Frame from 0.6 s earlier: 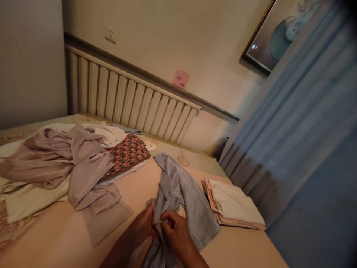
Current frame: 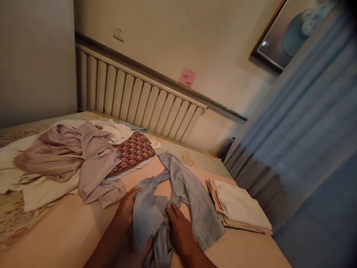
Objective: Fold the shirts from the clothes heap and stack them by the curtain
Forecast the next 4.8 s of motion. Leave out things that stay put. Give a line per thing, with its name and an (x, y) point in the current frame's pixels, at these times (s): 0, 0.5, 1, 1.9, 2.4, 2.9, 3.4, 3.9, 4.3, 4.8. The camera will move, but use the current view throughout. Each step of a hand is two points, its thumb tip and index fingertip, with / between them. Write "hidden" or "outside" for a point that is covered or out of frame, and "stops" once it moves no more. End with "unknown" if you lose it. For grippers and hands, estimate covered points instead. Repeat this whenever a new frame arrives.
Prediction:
blue striped shirt: (181, 195) (178, 197) (188, 182) (190, 185) (184, 194) (179, 204) (170, 204) (172, 204) (170, 202) (167, 193)
left hand: (144, 189)/(145, 188) (128, 184)/(126, 182) (127, 184)/(124, 187) (137, 186)/(135, 183) (135, 185)/(133, 182) (124, 184)/(123, 185) (111, 184)/(114, 184) (111, 185)/(113, 187) (111, 185)/(111, 191) (111, 187)/(111, 191)
right hand: (174, 223)/(167, 208) (159, 241)/(143, 241) (220, 156)/(220, 153) (189, 215)/(184, 208) (175, 231)/(170, 231) (156, 243)/(154, 242) (164, 173)/(165, 172) (185, 170)/(187, 170) (173, 165)/(171, 163) (164, 154)/(163, 153)

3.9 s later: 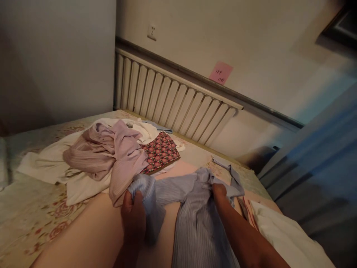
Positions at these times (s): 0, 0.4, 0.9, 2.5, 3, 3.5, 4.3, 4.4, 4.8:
blue striped shirt: (201, 222) (198, 219) (195, 207) (201, 229) (209, 233) (209, 233) (218, 238) (218, 240) (216, 238)
left hand: (140, 192)/(141, 195) (140, 192)/(139, 199) (140, 195)/(139, 200) (135, 197)/(133, 201) (149, 259)/(148, 246) (169, 262)/(166, 267) outside outside outside
right hand: (214, 180)/(216, 180) (199, 171)/(196, 169) (190, 158)/(188, 156) (228, 247)/(221, 234) outside outside outside outside outside

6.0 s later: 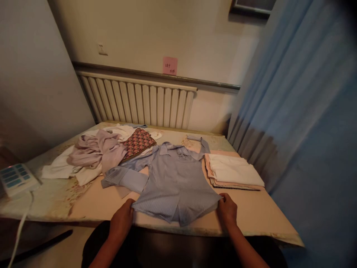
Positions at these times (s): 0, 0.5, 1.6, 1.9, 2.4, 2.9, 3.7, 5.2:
left hand: (131, 208)/(134, 204) (137, 212)/(137, 208) (168, 229)/(174, 220) (170, 226)/(174, 226) (169, 211)/(171, 214) (171, 214)/(172, 218) (174, 219)/(176, 223) (141, 209)/(137, 215)
right hand: (222, 199)/(219, 197) (221, 203)/(218, 200) (188, 228)/(183, 224) (182, 228)/(181, 226) (185, 223)/(183, 227) (182, 224)/(180, 227) (174, 232)/(174, 232) (215, 203)/(217, 209)

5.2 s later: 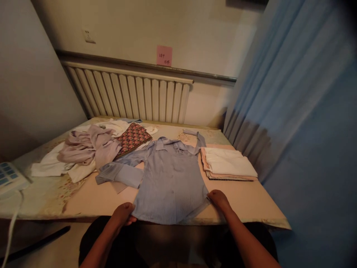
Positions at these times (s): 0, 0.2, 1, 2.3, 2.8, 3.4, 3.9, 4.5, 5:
left hand: (137, 204)/(134, 210) (134, 205)/(132, 210) (129, 213)/(130, 217) (174, 200)/(175, 188) stops
right hand: (210, 194)/(212, 200) (213, 194)/(213, 199) (213, 197)/(214, 202) (189, 194)/(189, 184) (192, 192)/(195, 183) stops

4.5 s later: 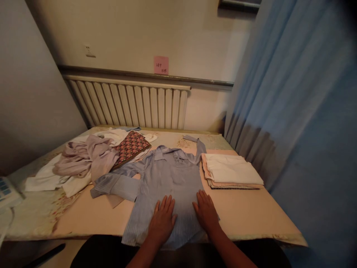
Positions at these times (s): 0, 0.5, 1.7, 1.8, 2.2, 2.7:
left hand: (175, 214)/(175, 200) (174, 215)/(175, 200) (175, 200)/(176, 189) stops
right hand: (195, 203)/(197, 194) (195, 202)/(196, 193) (195, 200)/(195, 192) (193, 195)/(192, 188) (179, 175)/(177, 169) (178, 175)/(178, 168)

